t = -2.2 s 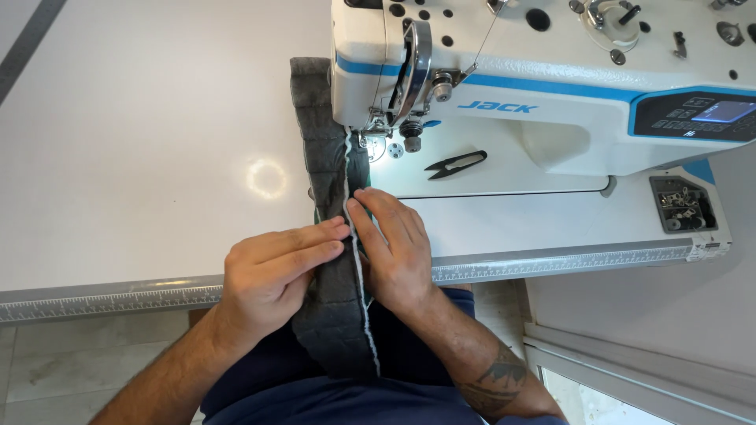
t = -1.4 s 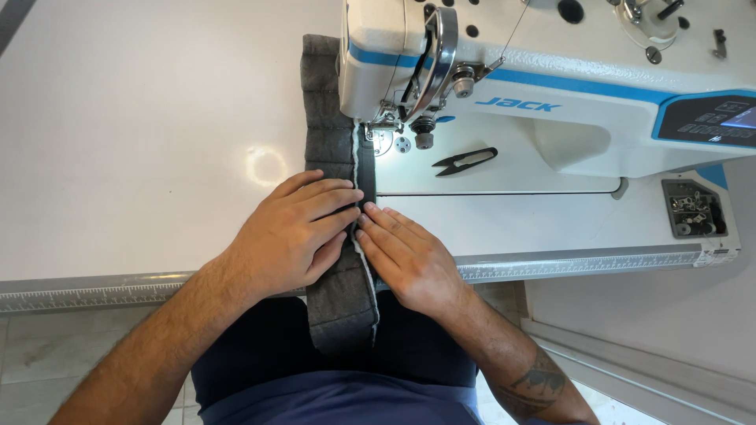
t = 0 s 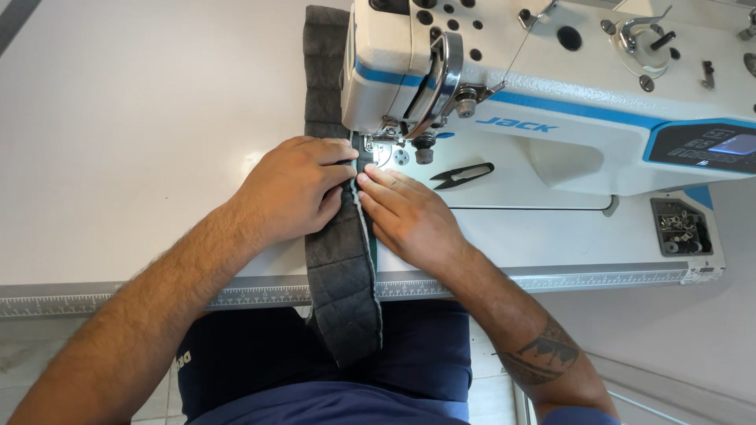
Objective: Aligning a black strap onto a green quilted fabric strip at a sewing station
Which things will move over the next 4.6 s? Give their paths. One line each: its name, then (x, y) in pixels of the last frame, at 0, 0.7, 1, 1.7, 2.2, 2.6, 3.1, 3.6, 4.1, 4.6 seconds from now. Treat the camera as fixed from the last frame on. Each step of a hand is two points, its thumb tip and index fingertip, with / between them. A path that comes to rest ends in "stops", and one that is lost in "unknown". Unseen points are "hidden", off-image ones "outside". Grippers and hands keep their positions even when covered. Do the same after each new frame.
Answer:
dark grey and green quilted fabric strip with black strap: (338, 187) (321, 191) (325, 200) (336, 223) (328, 216) (326, 208) (327, 204) (327, 191) (327, 191) (330, 161)
left hand: (341, 191)/(348, 178) (329, 251)/(356, 238) (340, 256)/(328, 272) (346, 264)/(346, 274) (324, 241)/(352, 231) (338, 240)/(351, 233) (337, 214)/(349, 212) (337, 204)/(350, 203) (332, 227)/(347, 227) (336, 188)/(349, 191)
right hand: (369, 211)/(357, 191) (353, 265)/(357, 259) (368, 280)/(362, 274) (336, 339)/(340, 352) (339, 338)/(366, 358) (366, 247)/(359, 228) (367, 229)/(360, 202) (365, 239)/(358, 223) (365, 256)/(355, 246) (371, 214)/(358, 206)

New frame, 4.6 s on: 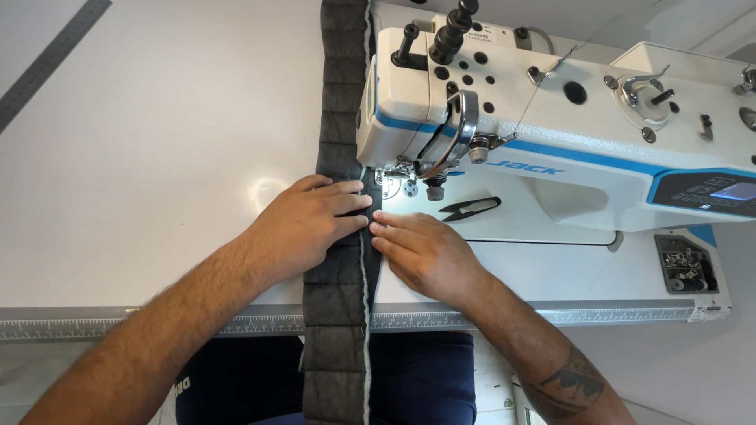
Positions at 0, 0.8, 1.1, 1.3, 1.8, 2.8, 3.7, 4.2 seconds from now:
dark grey and green quilted fabric strip with black strap: (344, 195) (346, 199) (348, 200) (349, 200) (348, 198) (345, 203) (343, 170) (345, 173)
left hand: (349, 221)/(361, 223) (360, 266)/(360, 271) (335, 242)/(346, 255) (358, 260)/(360, 272) (364, 267)/(364, 271) (363, 275)/(360, 275) (360, 221)/(352, 228) (365, 254)/(367, 257)
right hand: (382, 248)/(370, 239) (386, 305)/(383, 294) (384, 308)/(383, 293) (377, 319)/(370, 304) (388, 308)/(384, 302) (380, 292)/(368, 273) (384, 236)/(370, 220) (381, 310)/(373, 285)

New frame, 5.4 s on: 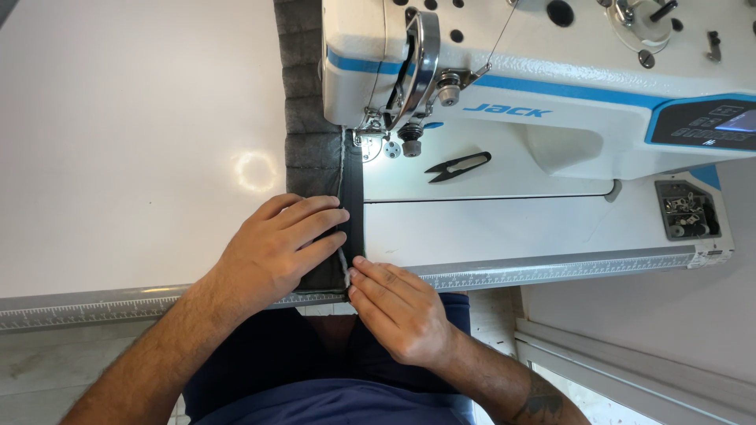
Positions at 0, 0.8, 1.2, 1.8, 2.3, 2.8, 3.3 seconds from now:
dark grey and green quilted fabric strip with black strap: (319, 142) (315, 127) (313, 108) (311, 98) (310, 101) (310, 89) (311, 75)
left hand: (330, 236)/(340, 238) (330, 219)/(344, 215) (336, 175)/(336, 185) (343, 203)/(341, 163) (336, 198)/(338, 193) (332, 176)/(330, 184) (326, 173)/(339, 175)
right hand: (351, 292)/(350, 291) (347, 282)/(351, 269) (348, 255)/(347, 231) (358, 211)/(351, 196) (358, 213)/(352, 207) (358, 213)/(350, 191) (354, 212)/(346, 187)

